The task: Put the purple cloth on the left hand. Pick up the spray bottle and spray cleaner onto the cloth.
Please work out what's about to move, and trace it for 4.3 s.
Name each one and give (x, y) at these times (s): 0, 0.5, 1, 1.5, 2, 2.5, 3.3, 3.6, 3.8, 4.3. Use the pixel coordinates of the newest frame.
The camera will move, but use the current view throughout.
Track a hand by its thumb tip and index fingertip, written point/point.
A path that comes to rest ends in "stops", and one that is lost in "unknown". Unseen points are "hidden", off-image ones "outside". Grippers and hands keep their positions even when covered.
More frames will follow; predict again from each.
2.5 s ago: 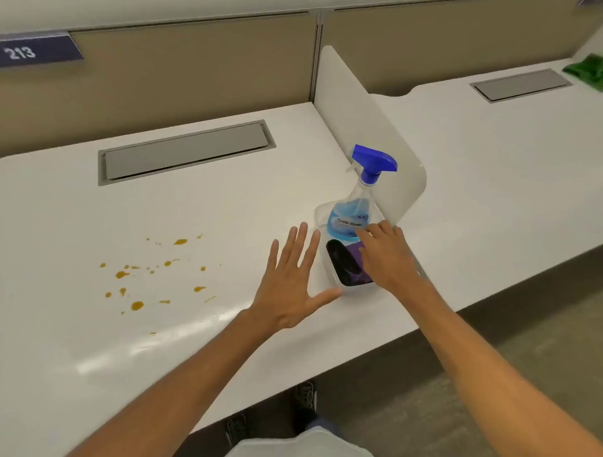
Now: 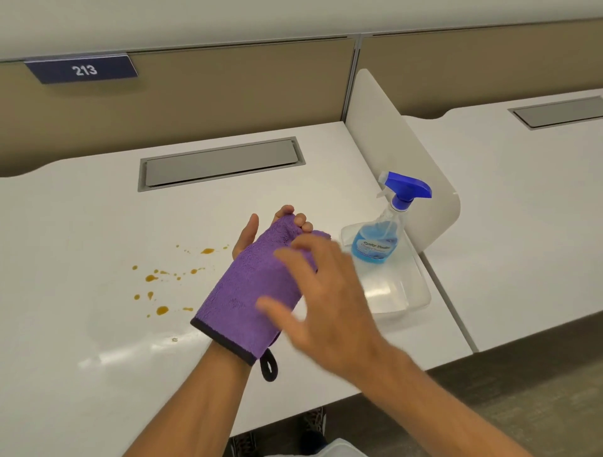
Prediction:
purple cloth with black trim: (256, 287) (250, 289) (245, 290) (252, 302) (255, 299) (244, 295) (218, 293) (213, 289) (210, 285) (207, 283)
blue spray bottle: (385, 226) (385, 226) (385, 226) (385, 226) (384, 225) (398, 214) (316, 349) (310, 348) (299, 353) (296, 358)

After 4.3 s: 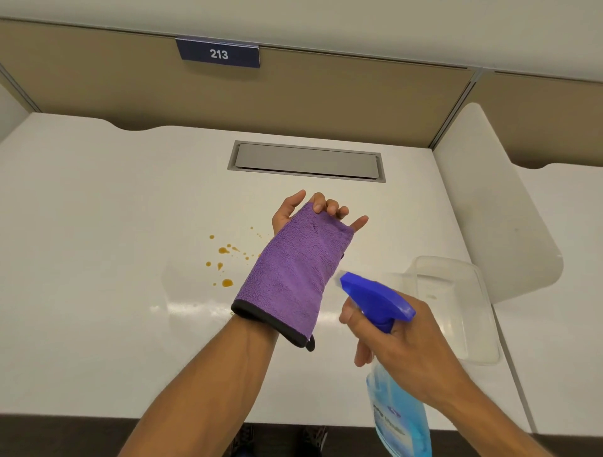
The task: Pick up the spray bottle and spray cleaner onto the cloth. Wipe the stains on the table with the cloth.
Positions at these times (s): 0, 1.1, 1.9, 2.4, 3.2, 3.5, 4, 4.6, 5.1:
purple cloth with black trim: (293, 273) (265, 299) (252, 298) (246, 285) (286, 268) (331, 263) (319, 278) (282, 234) (293, 290)
blue spray bottle: (393, 377) (403, 268) (387, 263) stops
left hand: (312, 195)/(321, 214) (287, 215)/(295, 233) (275, 211)/(283, 229) (273, 191)/(276, 212) (205, 183)/(225, 187) (178, 254)/(170, 236) (166, 272)/(158, 251) stops
right hand: (345, 305)/(347, 307) (410, 224)/(411, 227) (379, 237)/(404, 220) (282, 288)/(265, 275) (282, 252)/(299, 244) (329, 287)/(341, 276) (308, 282)/(323, 258) (273, 240)/(272, 219) (278, 299)/(287, 272)

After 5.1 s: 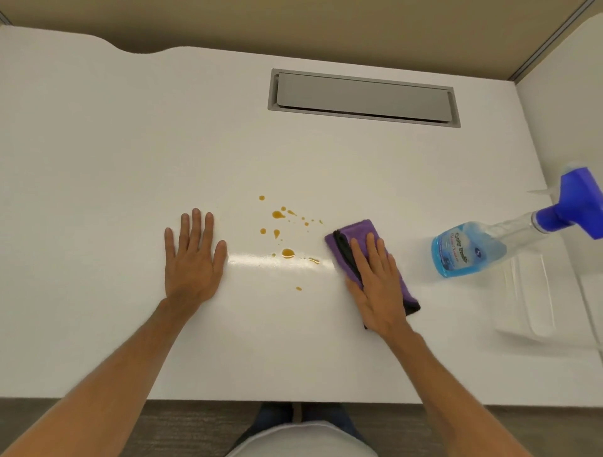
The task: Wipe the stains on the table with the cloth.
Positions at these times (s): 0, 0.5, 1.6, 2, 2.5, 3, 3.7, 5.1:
purple cloth with black trim: (369, 264) (352, 240) (317, 207) (330, 222) (292, 292) (364, 208) (304, 334) (252, 355)
left hand: (217, 244)/(204, 217) (217, 244)/(204, 216) (218, 245)/(204, 216) (217, 244)/(204, 216) (212, 244)/(203, 216) (212, 243)/(204, 216) (203, 243)/(199, 221) (198, 262)/(194, 235)
right hand: (353, 274)/(359, 242) (331, 239)/(340, 212) (305, 214)/(294, 192) (310, 220)/(312, 195) (278, 309)/(265, 282) (349, 205)/(349, 181) (293, 357)/(278, 327) (246, 383)/(220, 364)

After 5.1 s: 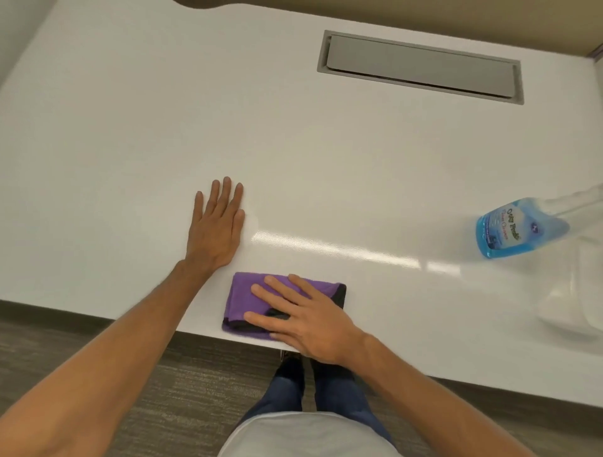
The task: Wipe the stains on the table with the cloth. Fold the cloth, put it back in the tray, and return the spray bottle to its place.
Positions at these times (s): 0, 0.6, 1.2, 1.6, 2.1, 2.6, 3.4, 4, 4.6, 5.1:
purple cloth with black trim: (281, 305) (368, 162) (339, 272) (406, 180) (302, 217) (321, 277) (368, 273) outside outside outside
left hand: (237, 211)/(235, 186) (236, 211)/(235, 185) (237, 212)/(234, 185) (241, 213)/(236, 185) (236, 212)/(236, 185) (273, 223)/(267, 195) (333, 266)/(319, 245) outside outside outside
right hand: (273, 330)/(250, 308) (349, 161)/(351, 136) (326, 296)/(314, 266) (387, 182)/(392, 157) (283, 243)/(273, 212) (342, 273)/(348, 238) (393, 279)/(415, 267) outside outside outside

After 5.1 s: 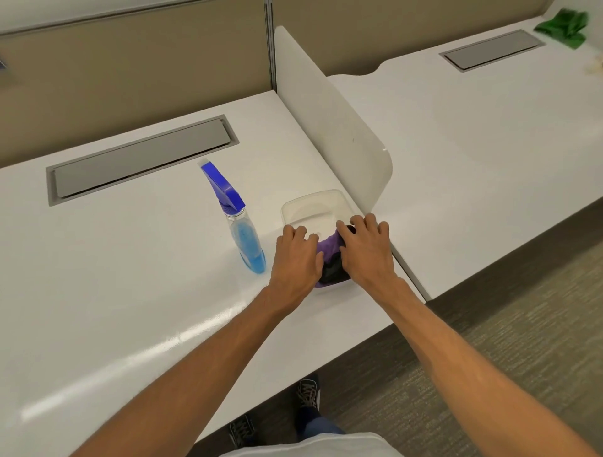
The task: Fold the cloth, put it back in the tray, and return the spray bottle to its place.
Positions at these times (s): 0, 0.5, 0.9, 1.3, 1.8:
blue spray bottle: (240, 226) (240, 226) (241, 218) (283, 190) (320, 192)
left hand: (323, 245)/(313, 234) (240, 271)/(216, 246) (231, 270)/(192, 239) (240, 264)/(204, 230) (277, 249)/(243, 213)
right hand: (348, 247)/(345, 227) (237, 240)/(263, 204) (215, 213)/(233, 206) (260, 170)/(274, 173) (306, 176)/(317, 170)

